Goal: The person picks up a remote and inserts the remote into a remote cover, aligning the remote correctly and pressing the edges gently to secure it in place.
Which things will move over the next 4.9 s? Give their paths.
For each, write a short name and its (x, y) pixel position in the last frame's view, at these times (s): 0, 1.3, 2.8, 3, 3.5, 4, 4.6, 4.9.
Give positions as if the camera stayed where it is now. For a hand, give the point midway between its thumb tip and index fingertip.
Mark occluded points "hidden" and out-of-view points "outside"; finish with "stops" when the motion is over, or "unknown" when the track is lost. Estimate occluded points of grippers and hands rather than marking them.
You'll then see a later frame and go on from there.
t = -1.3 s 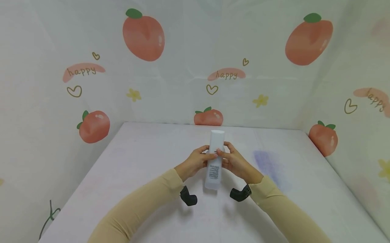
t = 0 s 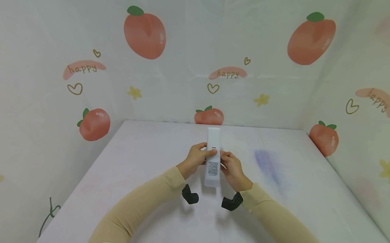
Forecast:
white remote in translucent cover: (213, 157) (215, 162) (216, 161) (220, 162) (219, 162) (218, 165) (214, 158) (214, 160)
left hand: (214, 148) (214, 153) (209, 152) (210, 154) (214, 154) (218, 158) (215, 149) (215, 151)

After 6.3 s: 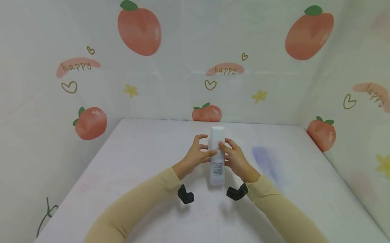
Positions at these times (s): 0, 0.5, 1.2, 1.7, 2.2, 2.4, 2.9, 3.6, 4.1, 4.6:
white remote in translucent cover: (218, 156) (219, 157) (214, 163) (212, 159) (213, 162) (213, 162) (209, 157) (212, 155) (211, 155) (213, 158)
left hand: (211, 145) (210, 152) (207, 150) (205, 146) (213, 154) (213, 152) (210, 146) (214, 146) (210, 146) (209, 146)
right hand: (218, 141) (217, 143) (212, 150) (211, 147) (211, 149) (215, 146) (215, 153) (216, 146) stops

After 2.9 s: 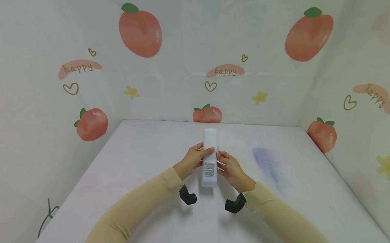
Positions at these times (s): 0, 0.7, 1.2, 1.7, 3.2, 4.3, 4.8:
right hand: (215, 154) (216, 147) (216, 148) (215, 146) (215, 148) (217, 149) unknown

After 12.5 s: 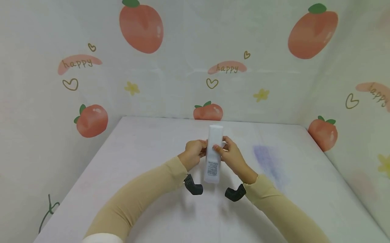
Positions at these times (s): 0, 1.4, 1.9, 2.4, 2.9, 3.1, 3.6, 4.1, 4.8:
left hand: (208, 143) (211, 145) (213, 146) (214, 148) (212, 149) (214, 152) (211, 155) (209, 147) (208, 150)
right hand: (213, 143) (215, 150) (220, 149) (219, 147) unknown

